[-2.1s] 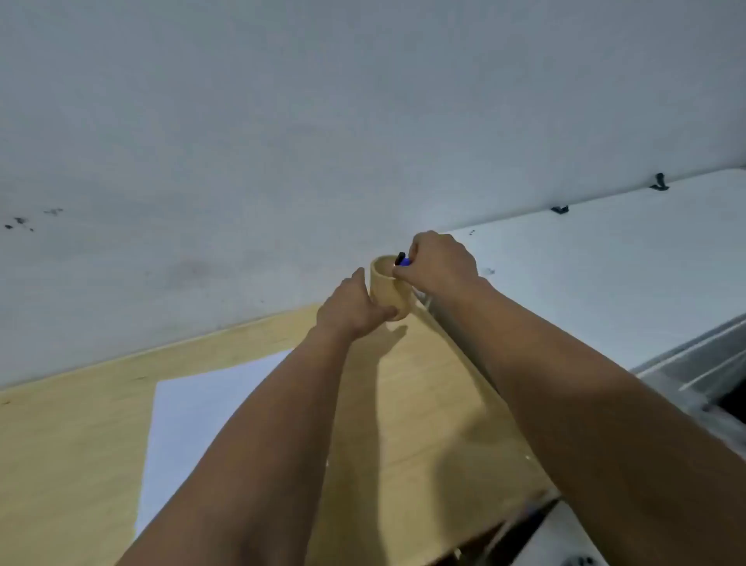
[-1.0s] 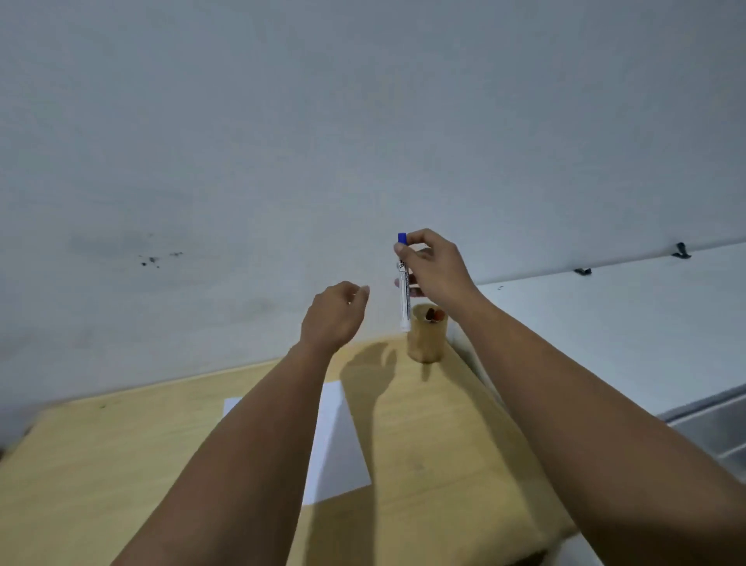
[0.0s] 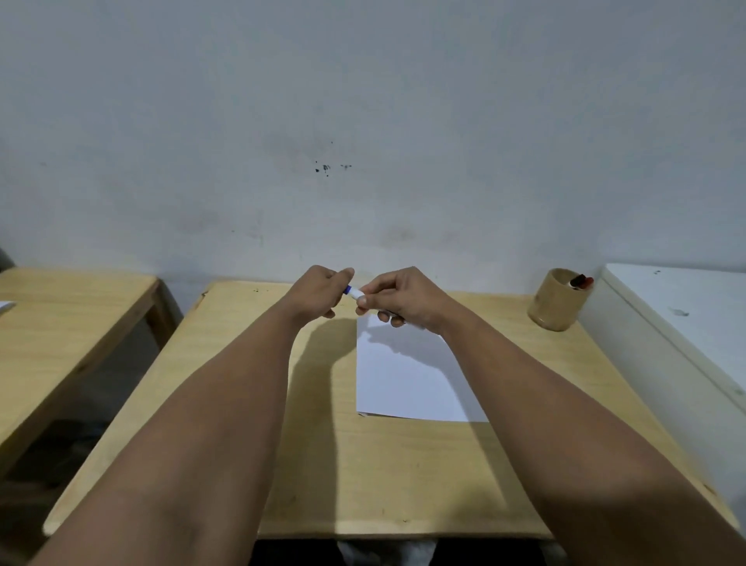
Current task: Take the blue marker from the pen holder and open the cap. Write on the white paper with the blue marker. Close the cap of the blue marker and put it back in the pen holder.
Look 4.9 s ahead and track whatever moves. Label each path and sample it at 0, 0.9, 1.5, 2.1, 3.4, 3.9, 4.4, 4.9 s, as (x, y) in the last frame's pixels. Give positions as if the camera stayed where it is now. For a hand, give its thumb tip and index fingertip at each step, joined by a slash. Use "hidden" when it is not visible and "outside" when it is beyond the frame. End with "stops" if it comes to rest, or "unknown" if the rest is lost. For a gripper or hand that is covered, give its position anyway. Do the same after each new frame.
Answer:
blue marker with white barrel: (379, 303) (448, 274) (408, 299) (389, 315) (406, 291) (407, 304) (429, 311) (499, 306)
blue marker cap: (347, 289) (340, 313) (336, 326) (336, 326) (336, 326) (350, 293) (388, 290) (491, 269)
left hand: (344, 268)/(330, 294) (340, 319)/(318, 314) (377, 389)/(368, 351) (374, 388)/(348, 342) (342, 324)/(342, 315) (347, 283)/(350, 288) (388, 281)/(391, 289) (489, 260)/(495, 275)
right hand: (366, 305)/(367, 307) (429, 265)/(422, 263) (387, 291)/(382, 297) (367, 309)/(371, 324) (401, 270)/(383, 282) (421, 310)/(413, 303) (438, 318)/(430, 304) (492, 312)/(489, 303)

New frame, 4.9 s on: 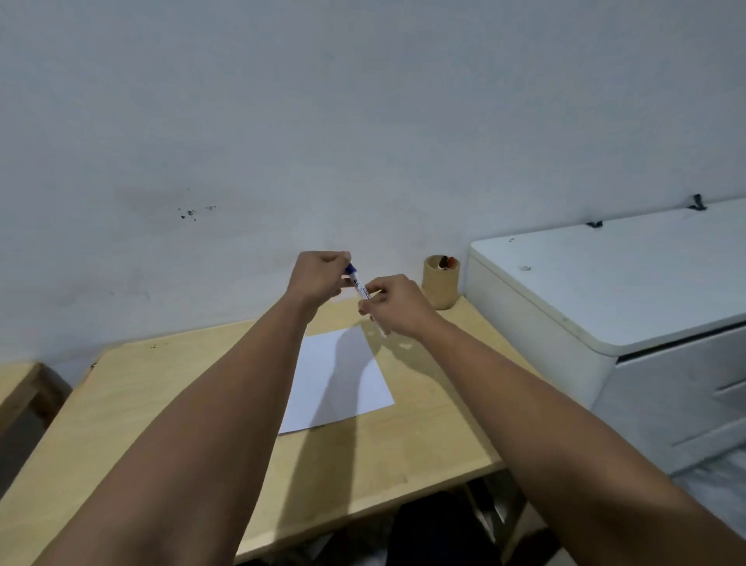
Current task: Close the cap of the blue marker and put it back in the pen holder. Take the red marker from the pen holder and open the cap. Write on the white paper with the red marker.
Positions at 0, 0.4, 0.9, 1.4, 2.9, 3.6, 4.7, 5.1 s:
blue marker with white barrel: (367, 300) (459, 218) (454, 243) (449, 265) stops
blue marker cap: (350, 270) (472, 193) (462, 227) (452, 259) stops
red marker with white barrel: (449, 266) (449, 266) (450, 261) (452, 257) (324, 290) (309, 309) (288, 333) (286, 336)
red marker cap: (451, 261) (451, 261) (453, 252) (455, 243) hidden (221, 361) stops
left hand: (345, 262)/(355, 274) (426, 271)/(403, 246) (452, 286)/(432, 263) (450, 286)/(427, 260) (235, 345)/(217, 364) (280, 411)/(271, 374) (278, 409)/(242, 373) (279, 411)/(242, 374)
right hand: (363, 306)/(359, 299) (460, 221)/(459, 213) (444, 244)/(447, 240) (449, 247)/(453, 249) (329, 292)/(313, 279) (282, 300)/(283, 315) (265, 335)/(271, 346) (264, 339)/(271, 351)

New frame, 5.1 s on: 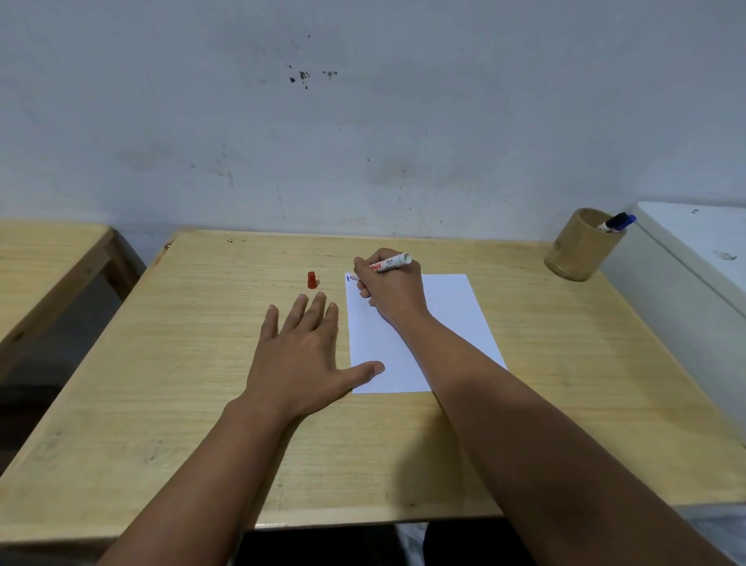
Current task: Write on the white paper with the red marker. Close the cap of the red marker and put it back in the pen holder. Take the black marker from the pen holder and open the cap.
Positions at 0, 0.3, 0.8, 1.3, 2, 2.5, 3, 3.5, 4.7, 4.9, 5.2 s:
red marker with white barrel: (384, 266) (382, 266) (396, 262) (414, 245) (445, 247) (484, 252) (678, 150) (628, 185) (669, 178) (651, 200) (615, 218)
red marker cap: (311, 280) (311, 280) (311, 280) (322, 268) (385, 228) (440, 233) (719, 106) (658, 152) (700, 139) (681, 180) (626, 209)
left hand: (380, 360)/(333, 300) (379, 359)/(332, 299) (360, 313)/(324, 281) (316, 265)/(323, 263) (380, 223)/(383, 235) (433, 229)/(434, 241) (590, 188)/(585, 146) (606, 256)/(574, 196) (603, 242)/(575, 182) (602, 251)/(575, 195) (593, 254)/(567, 202)
right hand: (361, 264)/(365, 281) (359, 265)/(364, 281) (360, 247)/(378, 264) (408, 243)/(405, 239) (443, 248)/(435, 233) (492, 250)/(480, 249) (672, 156)/(686, 151) (626, 192)/(628, 193) (695, 147)/(696, 141) (675, 185)/(677, 178) (628, 217)/(625, 199)

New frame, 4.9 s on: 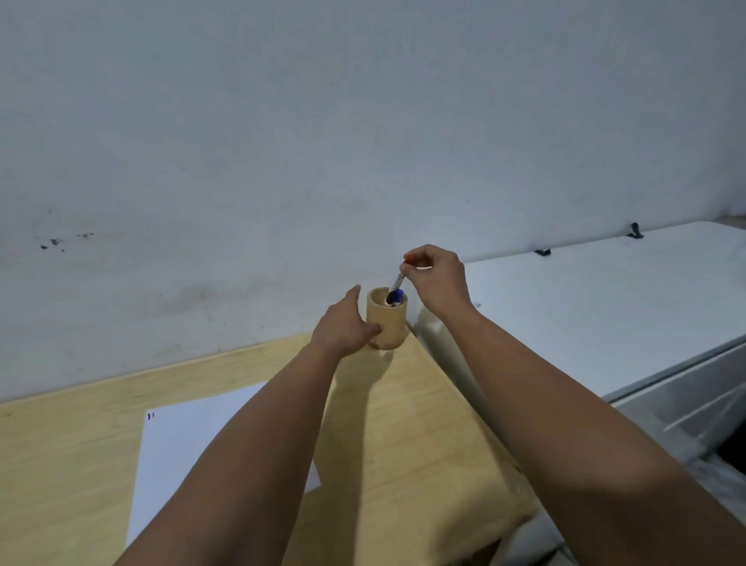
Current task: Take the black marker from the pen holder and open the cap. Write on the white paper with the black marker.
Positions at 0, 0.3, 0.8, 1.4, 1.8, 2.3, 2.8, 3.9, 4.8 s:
red marker with white barrel: (399, 280) (389, 295) (379, 302) stops
red marker cap: (409, 263) (392, 288) (378, 296) stops
black marker with white barrel: (389, 305) (389, 305) (390, 300) (352, 292) (243, 385) (178, 372) (234, 342) (194, 393) (199, 381)
black marker cap: (392, 299) (392, 299) (391, 294) (333, 280) (180, 373) (33, 386) hidden (71, 449) hidden
left hand: (382, 326)/(355, 284) (382, 329)/(356, 288) (386, 319)/(372, 293) (322, 328)/(312, 301) (167, 336)/(173, 390) (40, 363)/(35, 398) (104, 429)/(77, 449) (153, 504)/(137, 447) (111, 458)/(96, 428)
right hand: (404, 268)/(405, 262) (392, 295)/(389, 280) (378, 299)/(384, 302) (338, 280)/(330, 284) (202, 383)/(197, 384) (153, 382)/(161, 381) (198, 360)/(195, 347) (159, 403)/(164, 417) (147, 373)/(166, 390)

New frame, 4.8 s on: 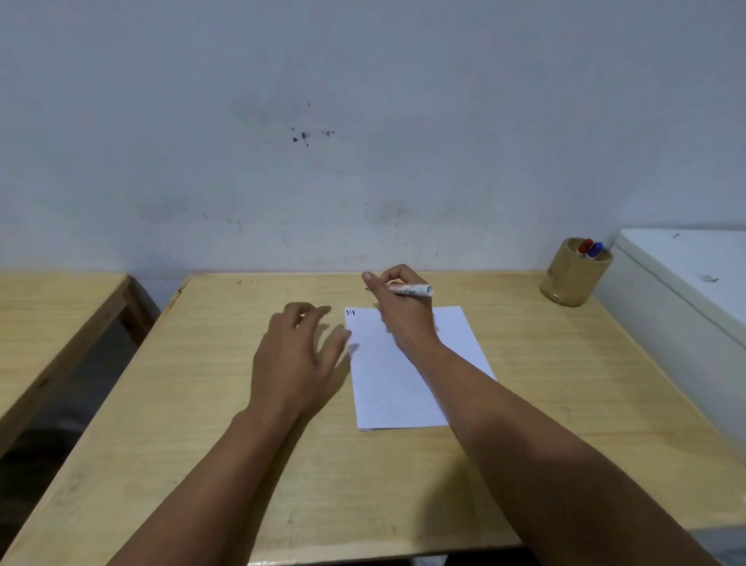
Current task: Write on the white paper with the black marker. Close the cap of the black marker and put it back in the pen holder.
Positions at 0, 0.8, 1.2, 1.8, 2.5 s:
black marker with white barrel: (401, 289) (433, 295) (459, 297) (535, 258) (602, 230)
black marker cap: hidden (360, 268) (398, 274) (526, 222) (611, 211)
left hand: (347, 335)/(329, 307) (358, 266)/(363, 273) (396, 269)/(401, 275) (529, 212)/(537, 214) (596, 282)/(570, 252)
right hand: (367, 271)/(380, 290) (440, 296)/(432, 283) (467, 300)/(456, 287) (529, 269)/(527, 252) (593, 227)/(599, 235)

